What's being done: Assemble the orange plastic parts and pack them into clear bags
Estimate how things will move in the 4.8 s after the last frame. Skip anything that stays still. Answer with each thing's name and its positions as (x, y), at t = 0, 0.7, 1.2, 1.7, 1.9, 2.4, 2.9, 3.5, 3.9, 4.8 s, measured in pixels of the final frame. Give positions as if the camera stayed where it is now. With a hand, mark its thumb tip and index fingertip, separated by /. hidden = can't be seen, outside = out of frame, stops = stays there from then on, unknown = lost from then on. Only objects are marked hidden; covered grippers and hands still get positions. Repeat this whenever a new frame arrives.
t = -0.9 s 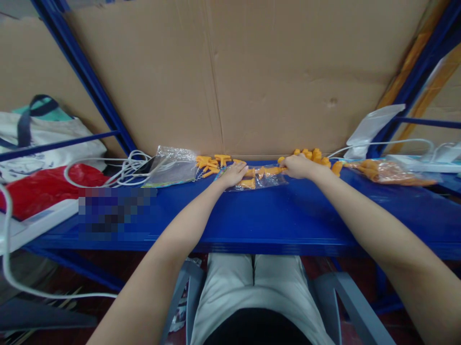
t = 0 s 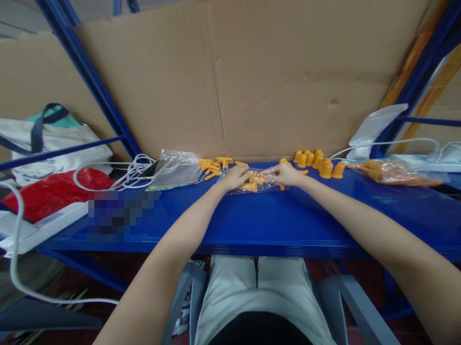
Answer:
right hand: (265, 179)/(260, 178) (266, 169)/(262, 167) (265, 177)/(260, 174) (265, 178)/(259, 174) (270, 177)/(266, 175) (266, 180)/(266, 175) stops

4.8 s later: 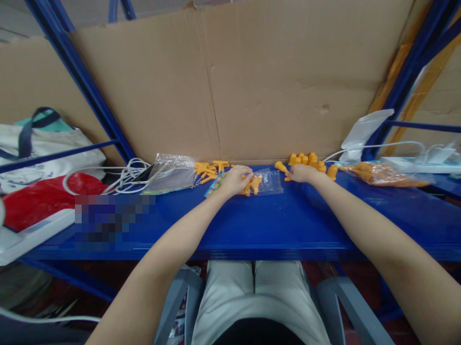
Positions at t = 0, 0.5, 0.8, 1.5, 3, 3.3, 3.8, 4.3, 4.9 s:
clear plastic bag of orange parts: (251, 184) (252, 183) (251, 184) (251, 182) (251, 183) (250, 182) (247, 181) stops
orange plastic corkscrew assembly: (285, 173) (284, 175) (283, 172) (265, 179) (261, 181) (259, 181) (257, 179) hidden hidden
left hand: (252, 173)/(253, 175) (251, 174)/(253, 176) (251, 174)/(253, 176) (249, 171)/(251, 173) (250, 175)/(251, 176) (249, 174)/(250, 176) (245, 166)/(247, 169) (230, 170)/(220, 182) (242, 175)/(235, 181)

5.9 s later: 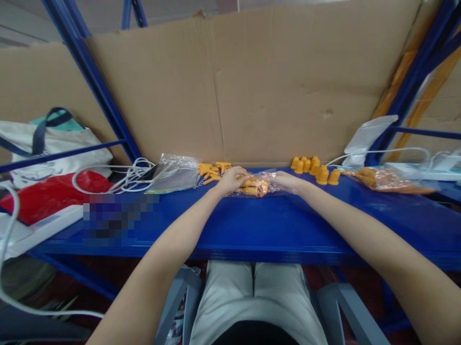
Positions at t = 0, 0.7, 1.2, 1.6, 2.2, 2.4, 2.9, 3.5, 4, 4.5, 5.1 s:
clear plastic bag of orange parts: (253, 184) (255, 186) (254, 186) (256, 184) (258, 185) (258, 190) (256, 191) stops
left hand: (246, 176)/(248, 179) (250, 180)/(251, 183) (248, 179)/(250, 181) (248, 179)/(250, 182) (250, 177)/(246, 184) (254, 174)/(247, 184) (242, 176)/(242, 175) (240, 174)/(240, 173) (242, 177)/(242, 177) stops
right hand: (258, 177)/(257, 181) (257, 180)/(269, 192) (261, 189)/(266, 191) (265, 172)/(267, 184) (277, 169)/(278, 172) (277, 169)/(277, 172) (269, 172)/(278, 184) (266, 173)/(269, 176) (262, 174)/(267, 178) (266, 177)/(268, 178) (265, 177)/(268, 177)

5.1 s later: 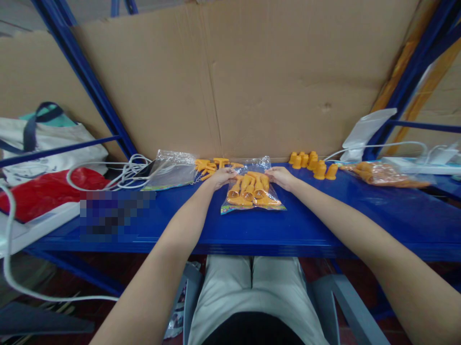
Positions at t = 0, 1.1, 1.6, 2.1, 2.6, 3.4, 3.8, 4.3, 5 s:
clear plastic bag of orange parts: (251, 189) (251, 193) (257, 192) (262, 193) (260, 189) stops
left hand: (239, 175)/(236, 173) (236, 179)/(236, 175) (235, 181)/(240, 177) (249, 178)/(255, 175) (257, 178)/(253, 171) (250, 172)/(250, 168) (252, 174)/(249, 174) (253, 175)/(255, 171) (253, 175)/(257, 175)
right hand: (263, 172)/(265, 173) (263, 177)/(265, 174) (273, 175)/(270, 177) (273, 172)/(268, 176) (267, 173)/(259, 172) (260, 175)/(252, 175) (260, 175)/(254, 175) (261, 175)/(249, 177) (263, 169)/(258, 172)

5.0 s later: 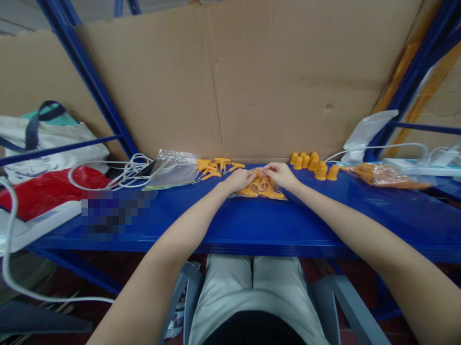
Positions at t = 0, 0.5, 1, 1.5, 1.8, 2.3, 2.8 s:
clear plastic bag of orange parts: (259, 186) (262, 188) (262, 188) (262, 188) (263, 189) (268, 194) (272, 197)
left hand: (255, 175)/(258, 176) (256, 175)/(256, 178) (255, 174)/(258, 173) (256, 176)/(261, 168) (257, 178)/(265, 175) (262, 182)/(269, 182) (267, 183)/(270, 184)
right hand: (264, 170)/(259, 172) (259, 170)/(252, 167) (257, 175)/(257, 182) (261, 170)/(262, 178) (266, 157)/(270, 168) (269, 172)/(277, 178) (265, 177)/(273, 183)

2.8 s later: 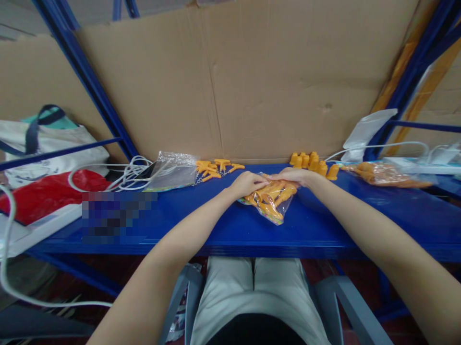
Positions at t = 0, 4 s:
clear plastic bag of orange parts: (272, 197) (371, 166)
left hand: (266, 184)/(270, 184) (255, 179)/(261, 174)
right hand: (265, 178)/(272, 184) (341, 161)/(368, 160)

